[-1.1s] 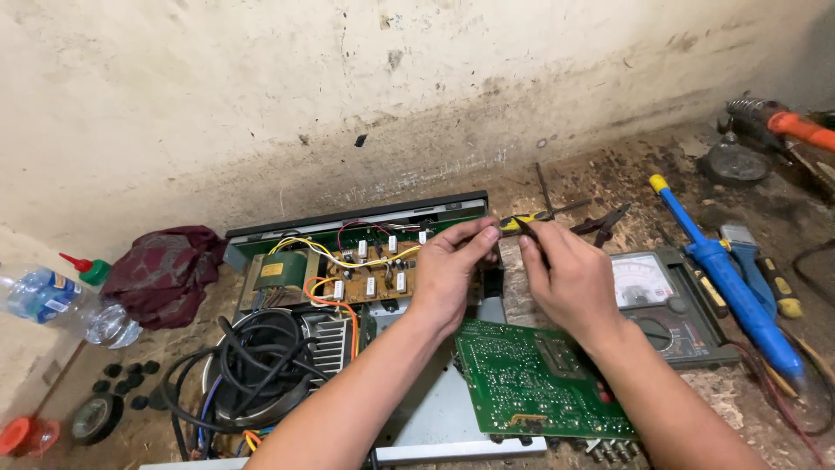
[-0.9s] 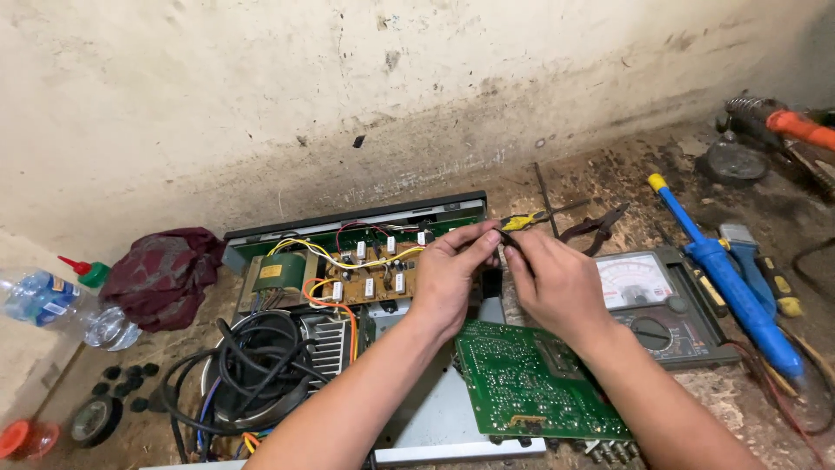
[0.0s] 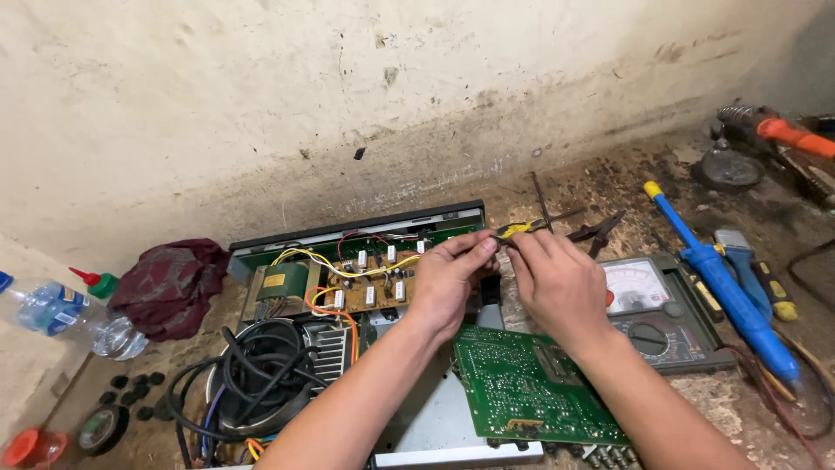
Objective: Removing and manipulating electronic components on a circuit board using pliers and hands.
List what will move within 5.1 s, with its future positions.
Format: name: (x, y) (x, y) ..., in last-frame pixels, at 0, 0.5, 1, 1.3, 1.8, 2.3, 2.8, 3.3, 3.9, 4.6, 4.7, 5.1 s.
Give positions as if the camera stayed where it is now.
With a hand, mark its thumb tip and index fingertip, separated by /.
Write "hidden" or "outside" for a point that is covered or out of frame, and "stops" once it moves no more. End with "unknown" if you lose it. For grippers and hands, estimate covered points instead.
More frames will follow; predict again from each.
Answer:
thin dark metal blade: (509, 244) (538, 233) (538, 246) (533, 246) (510, 248) (512, 248) (507, 253) (514, 255) (516, 256) (525, 257) stops
right hand: (511, 250)/(512, 241) (525, 237)/(531, 229) (516, 247)/(516, 233) (518, 247)/(512, 232) (509, 259)/(506, 247) (511, 256)/(509, 246) (508, 265)/(505, 258) (511, 262)/(505, 259) (512, 264)/(505, 260) (518, 263)/(509, 263) (519, 263)/(507, 264) (522, 265)/(522, 282)

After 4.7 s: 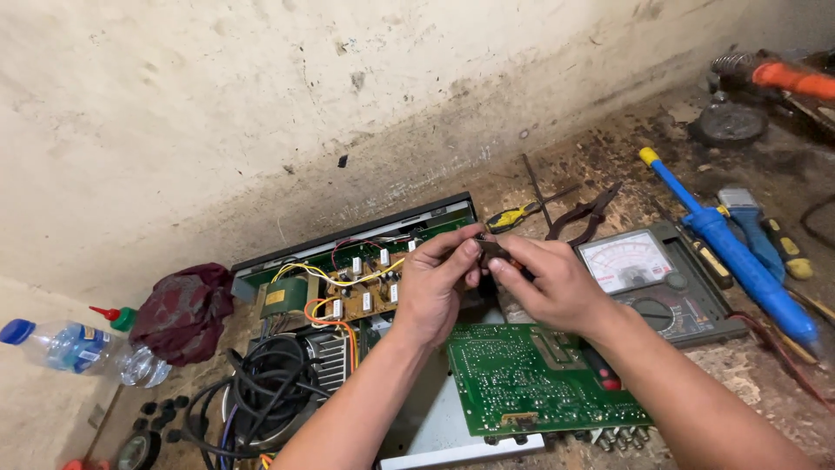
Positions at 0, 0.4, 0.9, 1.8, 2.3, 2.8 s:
thin dark metal blade: (497, 251) (499, 251) (522, 246) (521, 245) (503, 245) (508, 248)
left hand: (475, 244)/(476, 226) (476, 244)/(478, 227) (481, 246)/(484, 228) (480, 239)/(493, 232) (473, 237)/(482, 229) (476, 246)/(476, 244)
right hand: (490, 257)/(479, 259) (493, 258)/(496, 275) (499, 246)/(493, 225) (490, 249)/(497, 237) (496, 249)/(489, 235) (501, 252)/(498, 236)

